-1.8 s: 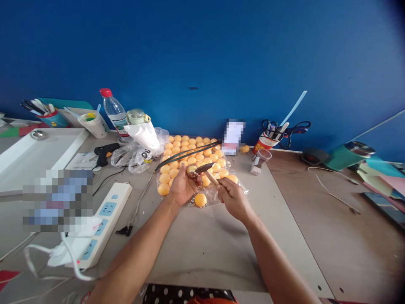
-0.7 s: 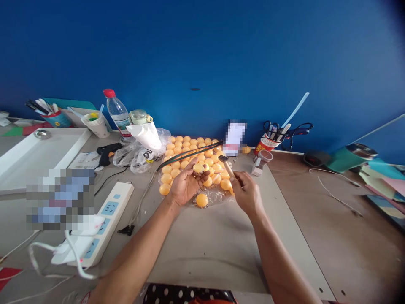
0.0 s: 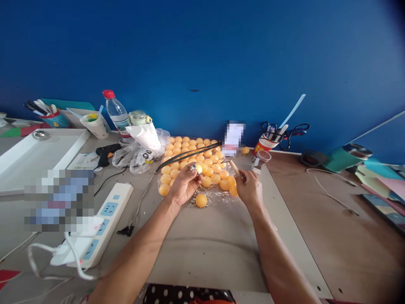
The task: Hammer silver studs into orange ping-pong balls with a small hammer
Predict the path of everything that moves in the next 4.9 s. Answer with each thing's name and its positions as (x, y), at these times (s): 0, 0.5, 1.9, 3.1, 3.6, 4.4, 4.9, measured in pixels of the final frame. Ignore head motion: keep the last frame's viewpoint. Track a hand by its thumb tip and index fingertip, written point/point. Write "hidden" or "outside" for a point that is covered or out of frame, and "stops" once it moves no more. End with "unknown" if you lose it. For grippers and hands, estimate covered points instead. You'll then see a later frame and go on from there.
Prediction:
small hammer with wooden handle: (236, 170) (236, 170) (240, 177) (252, 192) stops
orange ping-pong ball with silver studs: (197, 169) (198, 168) (199, 169) (205, 178) (205, 179) (199, 170) (200, 172)
left hand: (198, 171)/(196, 166) (200, 171)/(197, 164) (196, 169)/(198, 170) (205, 172)/(205, 182) (206, 173)/(206, 185) (202, 172)/(199, 163) (203, 174)/(201, 165)
right hand: (237, 175)/(236, 172) (237, 176)/(236, 173) (243, 182)/(241, 179) (215, 186)/(209, 181) (213, 186)/(209, 180) (212, 191)/(207, 192) (209, 196)/(204, 197)

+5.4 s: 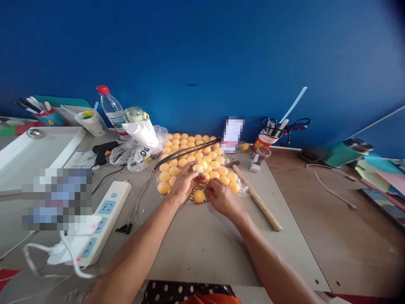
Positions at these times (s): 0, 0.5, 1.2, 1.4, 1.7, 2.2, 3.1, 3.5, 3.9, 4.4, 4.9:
orange ping-pong ball with silver studs: (198, 169) (200, 169) (205, 170) (207, 171) (209, 173) stops
left hand: (201, 171)/(199, 162) (202, 171)/(200, 162) (205, 174)/(206, 164) (207, 175)/(207, 166) (208, 177)/(210, 167) stops
right hand: (210, 190)/(207, 192) (211, 182)/(213, 185) (215, 180)/(216, 179) (216, 180)/(217, 180) (215, 180)/(216, 180) (215, 180)/(216, 180) (214, 179)/(214, 181) (214, 180)/(215, 181) (214, 180)/(215, 181) (214, 180)/(215, 179) (216, 178)/(219, 178)

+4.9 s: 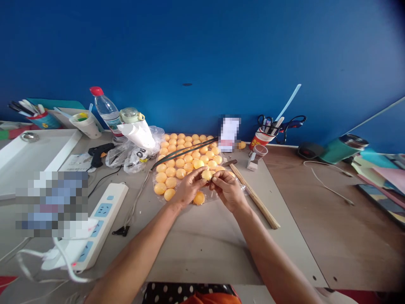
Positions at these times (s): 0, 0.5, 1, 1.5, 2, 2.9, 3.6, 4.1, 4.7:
orange ping-pong ball with silver studs: (206, 175) (206, 173) (203, 171) (200, 172) (196, 169) (198, 168) stops
left hand: (208, 178)/(209, 168) (205, 178)/(207, 168) (204, 175)/(204, 165) (204, 174)/(203, 166) (199, 170)/(199, 164) stops
right hand: (212, 178)/(216, 178) (213, 178)/(216, 177) (214, 177)/(216, 176) (211, 178)/(212, 178) (208, 183)/(208, 183) (209, 185)/(205, 185) (205, 186)/(202, 187) stops

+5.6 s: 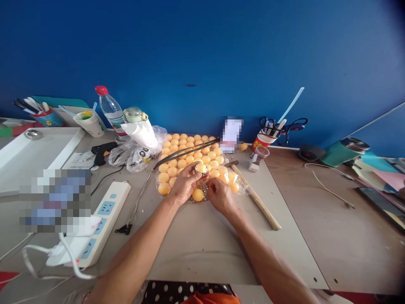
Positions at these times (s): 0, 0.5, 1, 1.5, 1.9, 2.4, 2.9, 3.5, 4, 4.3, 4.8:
orange ping-pong ball with silver studs: (201, 169) (202, 169) (207, 172) (207, 173) (208, 174) (208, 174) (208, 172) stops
left hand: (203, 172)/(201, 164) (205, 173)/(203, 165) (207, 177)/(207, 167) (209, 178)/(209, 167) (210, 179)/(209, 168) (210, 180)/(210, 168) (209, 178)/(209, 168) (207, 177)/(206, 167) stops
right hand: (211, 188)/(209, 190) (215, 177)/(217, 180) (215, 179)/(216, 180) (215, 179)/(215, 179) (215, 179)/(215, 181) (214, 179)/(215, 181) (215, 180)/(218, 179) (209, 192)/(204, 194) (211, 186)/(207, 186) (212, 179)/(213, 180) (220, 176)/(217, 175)

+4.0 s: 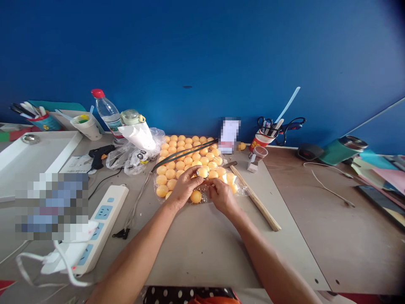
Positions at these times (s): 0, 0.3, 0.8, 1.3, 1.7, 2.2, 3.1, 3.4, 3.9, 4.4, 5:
right hand: (210, 187)/(205, 187) (210, 180)/(211, 182) (218, 178)/(215, 176) (215, 179)/(215, 180) (215, 179)/(215, 181) (215, 181)/(214, 182) (213, 181)/(214, 181) (212, 181)/(214, 181) (211, 180)/(213, 180) (213, 179)/(217, 180) (211, 180)/(212, 172)

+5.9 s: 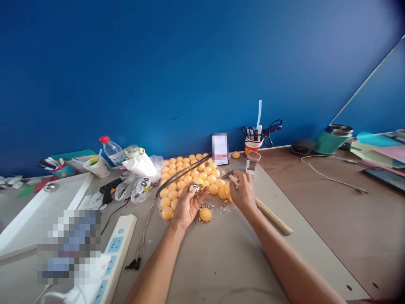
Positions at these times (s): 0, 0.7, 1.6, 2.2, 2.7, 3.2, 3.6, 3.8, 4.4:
small hammer with wooden handle: (243, 189) (239, 182) (203, 203) (200, 199) (200, 200) (207, 194) stops
left hand: (196, 190)/(195, 185) (192, 190)/(188, 184) (185, 185)/(185, 178) (187, 186)/(187, 178) (188, 186)/(188, 179) (185, 186)/(186, 178) (187, 186)/(190, 182) stops
right hand: (233, 183)/(232, 173) (242, 185)/(241, 185) (210, 204)/(203, 203) (210, 203)/(204, 201) (209, 205)/(203, 202) (215, 199)/(207, 196) (214, 198)/(215, 206) (214, 198)/(215, 206) (216, 197)/(219, 206)

